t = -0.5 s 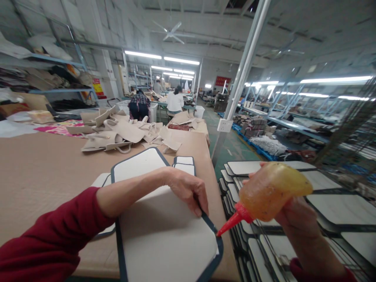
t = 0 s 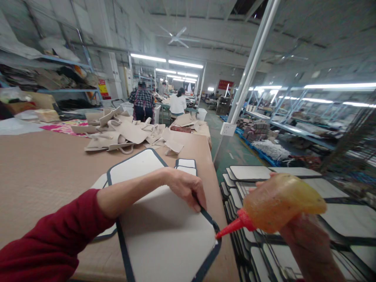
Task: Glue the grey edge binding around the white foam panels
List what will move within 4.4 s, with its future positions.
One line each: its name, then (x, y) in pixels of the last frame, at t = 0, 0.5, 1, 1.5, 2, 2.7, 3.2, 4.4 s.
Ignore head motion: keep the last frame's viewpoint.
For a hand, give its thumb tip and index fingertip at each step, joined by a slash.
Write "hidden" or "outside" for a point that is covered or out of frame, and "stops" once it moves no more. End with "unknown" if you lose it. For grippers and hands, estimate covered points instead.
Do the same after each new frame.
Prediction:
glue squeeze bottle with red nozzle: (279, 202) (281, 203) (274, 205) (274, 213) (272, 217) (272, 220) (271, 214) (252, 203)
white foam panel with grey binding: (159, 219) (156, 212) (157, 212) (155, 215) (152, 215) (150, 205) (153, 208) (160, 215)
left hand: (198, 215)/(204, 223) (197, 197)/(197, 201) (194, 192)/(191, 196) (191, 190)/(189, 194) (187, 185)/(184, 191) (181, 174)/(179, 181) (181, 168)/(180, 171) (182, 165)/(179, 167)

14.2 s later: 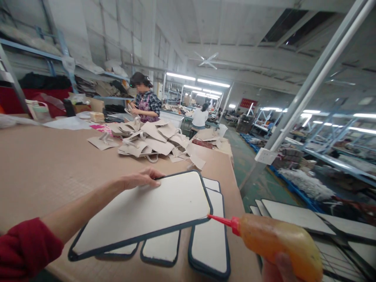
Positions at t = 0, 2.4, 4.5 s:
white foam panel with grey binding: (153, 211) (157, 215) (172, 190)
left hand: (163, 188)/(171, 186) (165, 184)/(171, 183) (173, 170)/(174, 169)

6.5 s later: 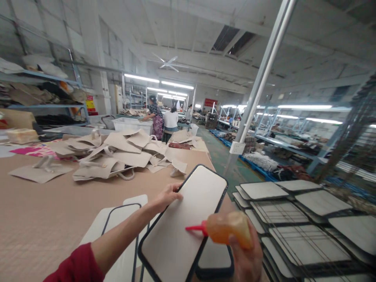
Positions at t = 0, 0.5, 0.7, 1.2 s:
glue squeeze bottle with red nozzle: (227, 229) (248, 251) (283, 259) outside
white foam panel with grey binding: (183, 223) (203, 224) (216, 228) (278, 255)
left hand: (182, 201)/(194, 188) (202, 202)/(212, 192) (215, 205)/(221, 195) (270, 229)/(272, 217)
right hand: (234, 229)/(245, 214) (260, 252)/(266, 236) (293, 273)/(301, 255) outside

